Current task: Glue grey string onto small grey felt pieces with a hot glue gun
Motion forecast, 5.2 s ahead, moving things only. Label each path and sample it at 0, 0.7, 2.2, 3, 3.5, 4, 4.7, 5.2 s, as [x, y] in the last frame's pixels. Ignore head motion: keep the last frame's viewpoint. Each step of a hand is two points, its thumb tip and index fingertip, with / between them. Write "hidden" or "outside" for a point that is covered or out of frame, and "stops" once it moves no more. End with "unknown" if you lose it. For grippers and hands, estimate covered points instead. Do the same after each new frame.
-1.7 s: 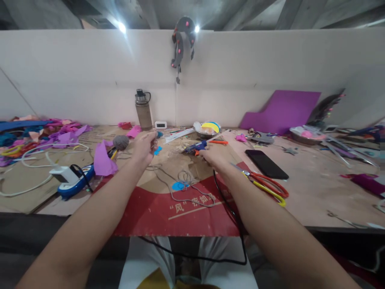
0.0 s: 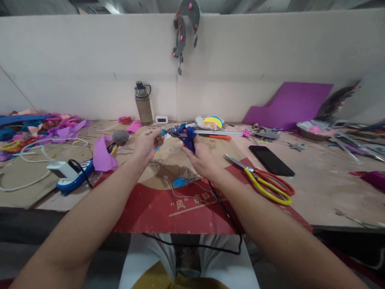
blue hot glue gun: [186, 135] [186, 134] [187, 134] [202, 133] [200, 146] [216, 151] stops
small blue-grey felt piece: [164, 132] [164, 132] [165, 134] [164, 132] [174, 135] [178, 138] stops
left hand: [162, 131]/[159, 133] [162, 131]/[159, 132] [164, 133]/[162, 135] [161, 131]/[160, 133] [172, 138]/[176, 136] [176, 138]/[177, 138] stops
right hand: [185, 147]/[183, 137] [186, 146]/[183, 137] [186, 145]/[185, 140] [196, 142]/[197, 141] [200, 140]/[204, 142] [179, 141]/[186, 138] [182, 139]/[183, 142] [182, 138]/[184, 143]

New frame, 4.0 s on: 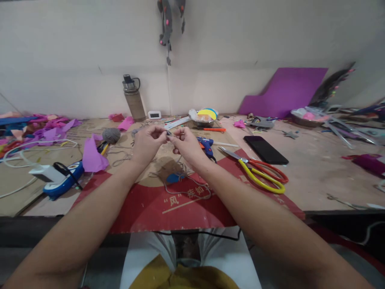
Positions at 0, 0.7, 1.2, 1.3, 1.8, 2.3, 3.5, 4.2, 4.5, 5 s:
small blue-grey felt piece: [168, 133] [168, 133] [167, 133] [167, 133] [169, 135] [173, 136] [173, 141] [160, 133] [124, 120] [126, 114]
left hand: [166, 134]/[167, 133] [166, 133]/[166, 134] [166, 132]/[165, 133] [166, 132]/[165, 133] [167, 133]/[166, 134] [171, 135]/[169, 135] [172, 140]/[172, 142] [160, 133]/[159, 134] [125, 118]/[123, 121] [124, 111]/[124, 114]
right hand: [169, 136]/[176, 133] [172, 134]/[174, 138] [172, 133]/[174, 139] [172, 133]/[174, 139] [174, 133]/[176, 138] [177, 133]/[178, 137] [175, 138]/[177, 142] [171, 141]/[171, 146] [158, 156]/[153, 161] [182, 138]/[186, 145]

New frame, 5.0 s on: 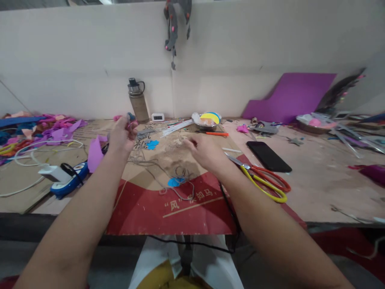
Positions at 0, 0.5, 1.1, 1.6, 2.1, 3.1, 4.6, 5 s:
small blue-grey felt piece: [131, 117] [147, 124] [159, 133] [161, 134] [160, 133] [162, 133] [160, 134] [158, 132]
left hand: [129, 115]/[129, 117] [145, 123]/[144, 126] [157, 131]/[154, 134] [159, 133]/[156, 136] [158, 132]/[156, 134] [161, 131]/[159, 135] [160, 132]/[158, 134] [157, 130]/[156, 133]

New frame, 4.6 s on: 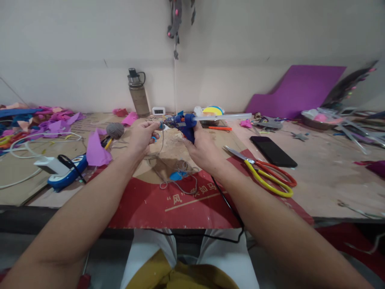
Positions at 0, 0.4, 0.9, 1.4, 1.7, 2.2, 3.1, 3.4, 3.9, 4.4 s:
blue hot glue gun: [185, 124] [188, 123] [199, 140] [210, 140] stops
small blue-grey felt piece: [161, 126] [159, 124] [165, 125] [174, 131] [177, 134] stops
left hand: [161, 123]/[159, 126] [158, 122]/[157, 125] [163, 122]/[163, 125] [172, 130]/[173, 131] [178, 133]/[177, 132] [174, 131]/[172, 132] [177, 131]/[176, 131] [178, 132]/[175, 132] [178, 134]/[180, 133] [176, 131]/[175, 133]
right hand: [185, 138]/[182, 126] [185, 136]/[185, 125] [201, 139]/[204, 143] [172, 134]/[177, 129] [178, 133]/[179, 135] [178, 134]/[179, 138] [179, 131]/[180, 138] [180, 131]/[180, 138] [180, 131]/[180, 137] [178, 133]/[179, 139]

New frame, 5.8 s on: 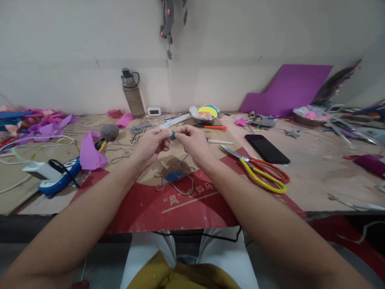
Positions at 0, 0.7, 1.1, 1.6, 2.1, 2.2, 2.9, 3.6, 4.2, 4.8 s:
blue hot glue gun: [207, 140] [207, 140] [207, 140] [207, 140] [207, 140] [207, 140] [194, 138] [188, 132] [179, 123] [178, 123]
small blue-grey felt piece: [173, 136] [173, 141] [175, 142] [160, 128] [123, 113] [119, 112] [143, 116] [153, 122] stops
left hand: [173, 133]/[171, 136] [175, 138]/[173, 141] [176, 139]/[175, 142] [159, 126]/[158, 128] [122, 114]/[123, 114] [120, 113]/[121, 112] [142, 117]/[140, 119] [151, 122]/[150, 125] stops
right hand: [175, 133]/[177, 136] [175, 139]/[178, 142] [175, 140]/[177, 141] [173, 138]/[173, 143] [165, 147]/[160, 151] [160, 157]/[155, 161] [194, 143]/[195, 144] unknown

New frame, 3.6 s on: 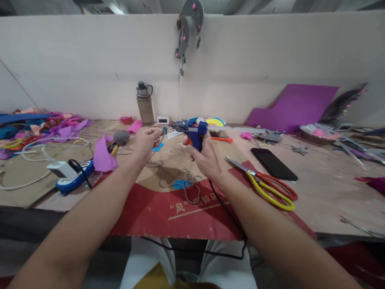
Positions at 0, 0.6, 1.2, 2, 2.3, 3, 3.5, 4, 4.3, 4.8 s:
blue hot glue gun: [198, 141] [191, 133] [190, 133] [191, 134] [191, 134] [190, 134] [189, 134] [194, 134] [203, 139] [213, 147]
small blue-grey felt piece: [165, 130] [166, 131] [167, 131] [167, 132] [168, 132] [168, 131] [167, 132] [164, 132] [167, 133] [180, 142]
left hand: [164, 130]/[162, 133] [165, 131]/[163, 134] [166, 130]/[164, 134] [166, 131]/[164, 134] [166, 131]/[164, 134] [167, 131]/[164, 134] [167, 131]/[164, 135] [163, 130]/[161, 135] [167, 131]/[164, 136] [178, 143]/[178, 142]

